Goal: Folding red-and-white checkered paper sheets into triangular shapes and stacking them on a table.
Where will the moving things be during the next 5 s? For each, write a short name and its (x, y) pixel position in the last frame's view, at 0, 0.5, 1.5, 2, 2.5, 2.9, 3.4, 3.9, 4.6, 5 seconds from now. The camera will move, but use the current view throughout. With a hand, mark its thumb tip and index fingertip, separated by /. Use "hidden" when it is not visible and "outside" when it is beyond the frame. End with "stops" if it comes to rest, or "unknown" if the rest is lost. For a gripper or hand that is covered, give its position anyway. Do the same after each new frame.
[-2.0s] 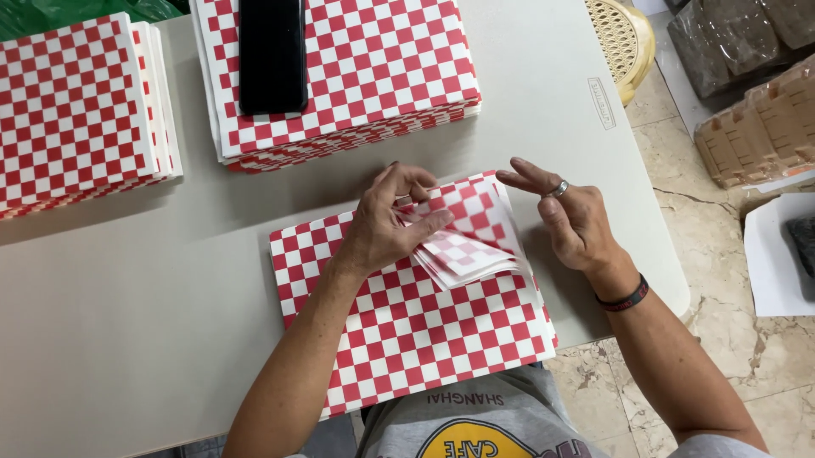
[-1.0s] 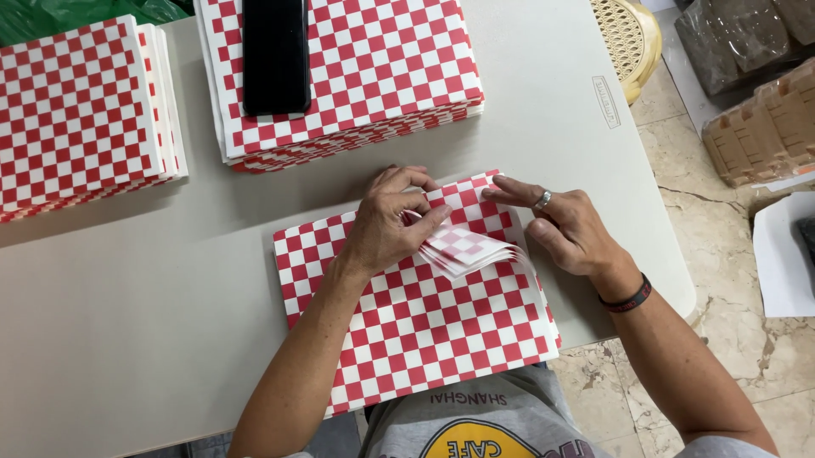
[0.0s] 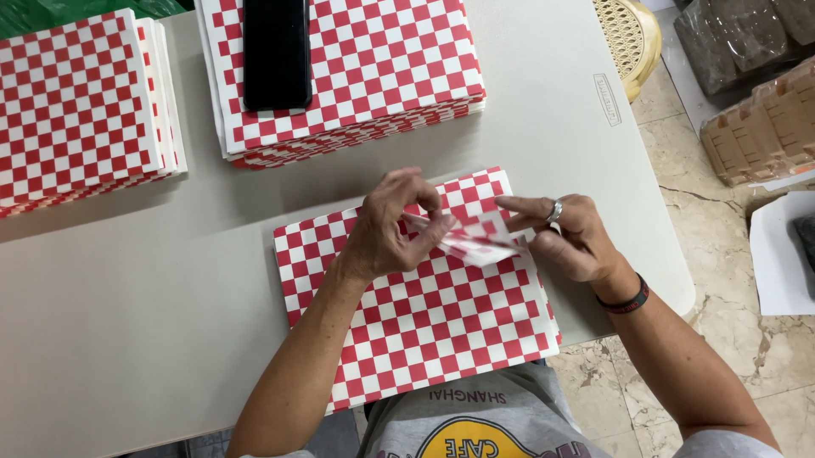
left hand: (452, 221)/(438, 216) (444, 213)/(425, 225) (445, 217)/(427, 219) (448, 211)/(428, 231) (444, 212)/(433, 219) (448, 214)/(430, 224) (441, 207)/(428, 215) (449, 216)/(436, 216) (454, 215)/(436, 221) (449, 204)/(435, 226)
right hand: (534, 231)/(497, 196) (518, 213)/(485, 178) (530, 221)/(497, 176) (528, 205)/(497, 167) (542, 200)/(511, 160) (521, 207)/(492, 173) (542, 203)/(512, 157) (522, 217)/(491, 171) (521, 213)/(491, 173) (535, 204)/(503, 164)

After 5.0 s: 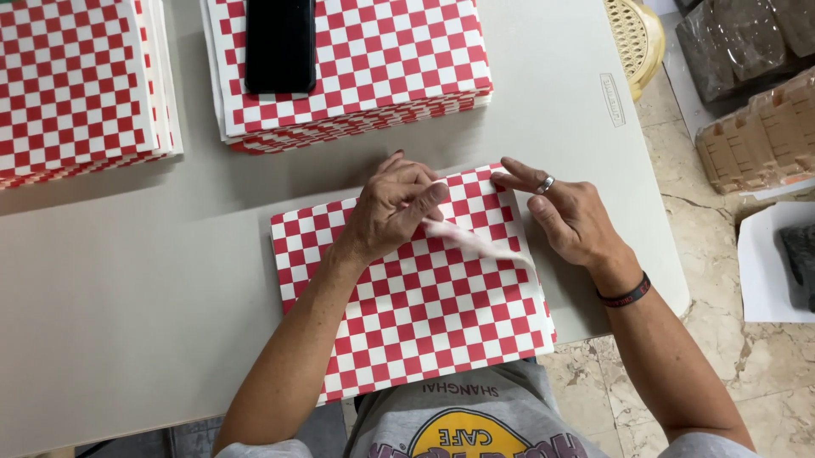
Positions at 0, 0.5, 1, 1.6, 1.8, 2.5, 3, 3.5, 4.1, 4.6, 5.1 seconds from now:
left hand: (452, 197)/(436, 218) (452, 202)/(438, 196) (451, 199)/(431, 212) (451, 198)/(432, 218) (451, 200)/(431, 214) (454, 202)/(430, 215) (449, 199)/(431, 219) (451, 198)/(431, 214) (452, 197)/(430, 213) (458, 218)/(471, 187) (451, 213)/(466, 199)
right hand: (538, 201)/(508, 160) (545, 201)/(517, 156) (527, 204)/(497, 166) (536, 196)/(508, 159) (528, 204)/(499, 165) (527, 205)/(496, 168) (536, 199)/(506, 161) (525, 205)/(491, 171) (555, 209)/(517, 156) (505, 220)/(491, 198) (494, 217)/(486, 187)

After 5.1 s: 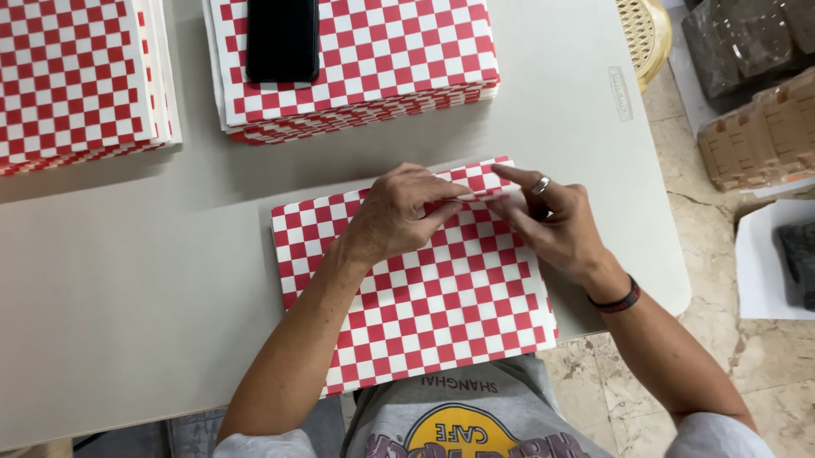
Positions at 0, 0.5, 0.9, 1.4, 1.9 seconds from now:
left hand: (454, 206)/(469, 192) (445, 206)/(466, 194) (443, 200)/(463, 195) (446, 200)/(462, 195) (447, 203)/(457, 204)
right hand: (498, 210)/(490, 180) (515, 210)/(506, 196) outside outside outside/(493, 413)

